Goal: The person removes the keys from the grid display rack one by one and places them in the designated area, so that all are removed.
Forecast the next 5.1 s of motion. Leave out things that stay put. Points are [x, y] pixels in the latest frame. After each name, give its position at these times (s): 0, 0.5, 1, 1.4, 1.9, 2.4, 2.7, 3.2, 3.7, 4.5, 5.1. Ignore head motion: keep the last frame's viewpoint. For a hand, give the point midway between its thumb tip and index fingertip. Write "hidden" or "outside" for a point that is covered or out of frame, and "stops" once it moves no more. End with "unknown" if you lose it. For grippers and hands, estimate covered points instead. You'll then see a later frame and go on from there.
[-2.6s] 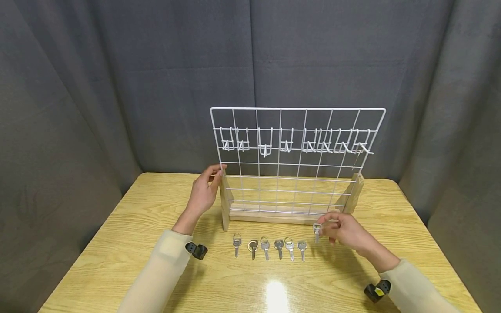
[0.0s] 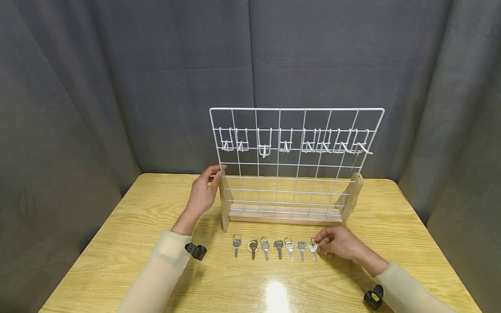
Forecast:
right hand: [314, 240] [318, 234] [320, 224] [322, 215] [326, 206] [333, 192] [338, 184] [345, 176] [349, 169] [351, 159] [351, 159]

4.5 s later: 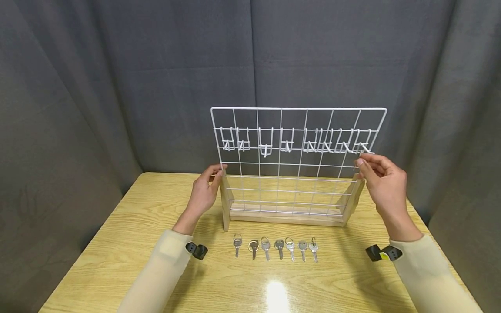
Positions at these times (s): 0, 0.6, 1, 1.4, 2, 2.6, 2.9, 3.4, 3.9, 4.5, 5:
silver key with ring: hidden [358, 159] [355, 159] [357, 161] [362, 165] [365, 167] [361, 172] [345, 186] [338, 195] [334, 202] [331, 210]
right hand: [353, 159] [353, 159] [353, 158] [356, 158] [360, 162] [364, 165] [359, 168] [344, 181] [337, 189] [332, 196] [329, 203]

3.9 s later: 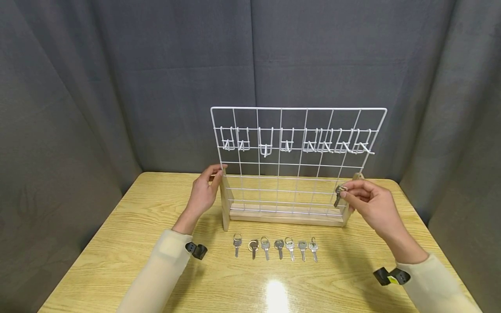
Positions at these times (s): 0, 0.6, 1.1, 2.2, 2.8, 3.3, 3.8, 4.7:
silver key with ring: [338, 195] [334, 202] [331, 209] [327, 230] [325, 240] [324, 246] stops
right hand: [336, 189] [332, 196] [329, 203] [325, 221] [324, 231] [323, 237] [323, 240] [324, 241]

